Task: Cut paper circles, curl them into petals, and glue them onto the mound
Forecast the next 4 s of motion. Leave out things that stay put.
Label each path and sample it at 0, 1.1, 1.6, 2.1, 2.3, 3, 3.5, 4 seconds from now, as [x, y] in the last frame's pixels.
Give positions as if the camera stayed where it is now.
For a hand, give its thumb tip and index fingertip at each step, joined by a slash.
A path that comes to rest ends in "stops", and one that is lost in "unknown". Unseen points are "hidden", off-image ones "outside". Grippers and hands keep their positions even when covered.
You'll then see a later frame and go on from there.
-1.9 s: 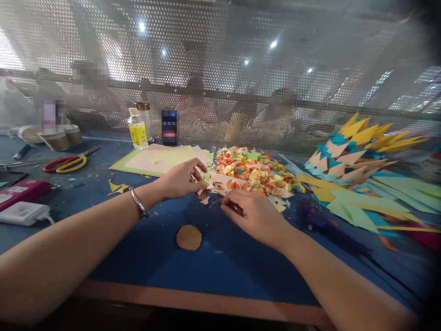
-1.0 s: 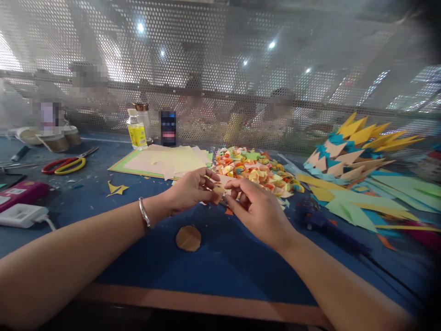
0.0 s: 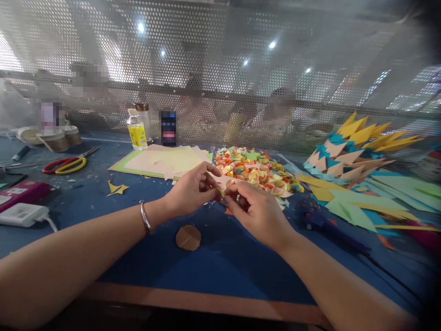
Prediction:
small yellow paper petal: [220, 190] [226, 187] [225, 189] [224, 190] [224, 190] [228, 192] stops
left hand: [222, 193]/[220, 177] [225, 184]/[223, 181] [227, 188]/[224, 184] [228, 191]/[225, 186] [228, 193]/[225, 187] [227, 199]/[228, 184] stops

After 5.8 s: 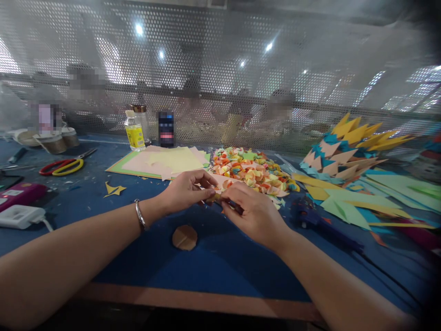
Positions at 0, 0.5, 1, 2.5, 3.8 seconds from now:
small yellow paper petal: [216, 196] [215, 191] [215, 193] [221, 204] [221, 213]
dark blue glue gun: [322, 225] [322, 225] [324, 220] [286, 229] [259, 233]
left hand: [219, 192]/[217, 186] [212, 190]/[211, 180] [214, 192]/[212, 183] [219, 203]/[217, 200] [218, 210]/[218, 209]
right hand: [225, 203]/[221, 205] [229, 201]/[226, 200] [313, 222]/[315, 215] [279, 242]/[276, 239] [259, 240]/[253, 244]

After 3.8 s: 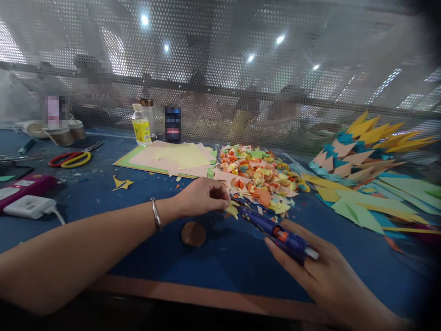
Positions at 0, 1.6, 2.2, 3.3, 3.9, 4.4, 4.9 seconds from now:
small yellow paper petal: [232, 211] [231, 198] [232, 198] [233, 201] [232, 203] [227, 214] [226, 214]
dark blue glue gun: [277, 234] hidden [337, 224] stops
small dark thread snips: [252, 209] [252, 209] [252, 209] hidden hidden hidden [243, 204]
left hand: [229, 208]/[228, 206] [225, 195]/[225, 194] [227, 194]/[227, 194] [237, 207]/[229, 206] [230, 191]/[221, 196] [207, 182]/[208, 181] [199, 185]/[203, 187]

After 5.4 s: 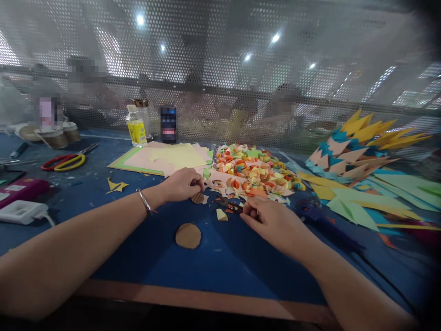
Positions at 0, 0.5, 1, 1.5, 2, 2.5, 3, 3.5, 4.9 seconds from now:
small dark thread snips: [236, 208] [234, 202] [243, 210] [242, 196] [266, 169] [262, 183] [267, 179] [265, 179] [259, 179]
pink paper scrap: [219, 179] [219, 179] [219, 179] [219, 179] [219, 179] [223, 178] [223, 159] [241, 175] [240, 175]
left hand: [197, 188]/[203, 192] [224, 196]/[228, 190] [228, 208]/[230, 209] [229, 210]/[232, 210] [217, 186]/[211, 188] [211, 178]/[212, 163] [213, 162]/[216, 161] [230, 173]/[235, 174] [235, 180]/[234, 175]
right hand: [245, 215]/[248, 219] [239, 209]/[245, 215] [230, 214]/[231, 208] [238, 207]/[238, 207] [258, 178]/[259, 179] [249, 184]/[252, 190] [253, 178]/[253, 179] [250, 180]/[252, 182] [247, 182]/[250, 189]

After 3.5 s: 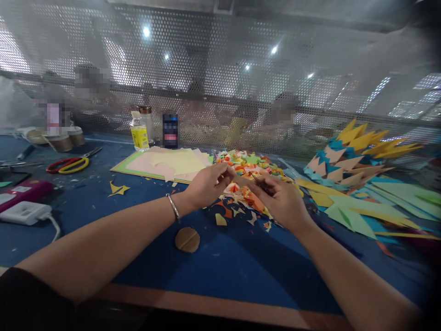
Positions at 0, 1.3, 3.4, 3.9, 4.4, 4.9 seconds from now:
small dark thread snips: [263, 185] [256, 184] hidden [348, 184] [307, 184] [268, 184]
pink paper scrap: [240, 180] [238, 180] [226, 180] [229, 185] hidden hidden
light green paper piece: hidden hidden [341, 212] [312, 189] [246, 187] [241, 190]
left hand: [229, 179]/[234, 179] [234, 185]/[233, 180] [214, 181]/[226, 169] [218, 172]/[226, 167] [243, 192]/[239, 183] [247, 193]/[243, 197]
right hand: [249, 185]/[250, 188] [245, 187]/[249, 195] [340, 217]/[360, 228] [330, 192]/[334, 198] unknown

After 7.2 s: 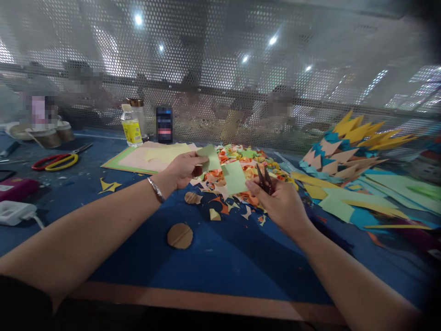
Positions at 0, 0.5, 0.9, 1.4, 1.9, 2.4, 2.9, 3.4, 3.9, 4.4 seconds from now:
small dark thread snips: [265, 180] [259, 182] [255, 183] [252, 185] [245, 191] [241, 191] [241, 191] [240, 191] stops
light green paper piece: [234, 177] [231, 182] [226, 183] [220, 184] [214, 178] [216, 181] [218, 182] [218, 183] [218, 185] [219, 187]
light green paper piece: [209, 158] [210, 164] [171, 188] stops
left hand: [211, 160]/[209, 160] [212, 167]/[210, 163] [192, 179]/[189, 157] [229, 191]/[228, 187] [224, 184]/[226, 180] [230, 188]/[232, 181] [229, 188]/[231, 183] [233, 188]/[232, 186] [234, 189]/[232, 187] [235, 190]/[232, 191]
right hand: [247, 183]/[250, 189] [242, 186]/[249, 196] [238, 189]/[243, 198] [238, 189]/[242, 199] [239, 190]/[238, 201] [237, 193]/[237, 202] [238, 193]/[238, 204] [238, 192]/[241, 206] [237, 193]/[243, 207] [238, 193]/[248, 209]

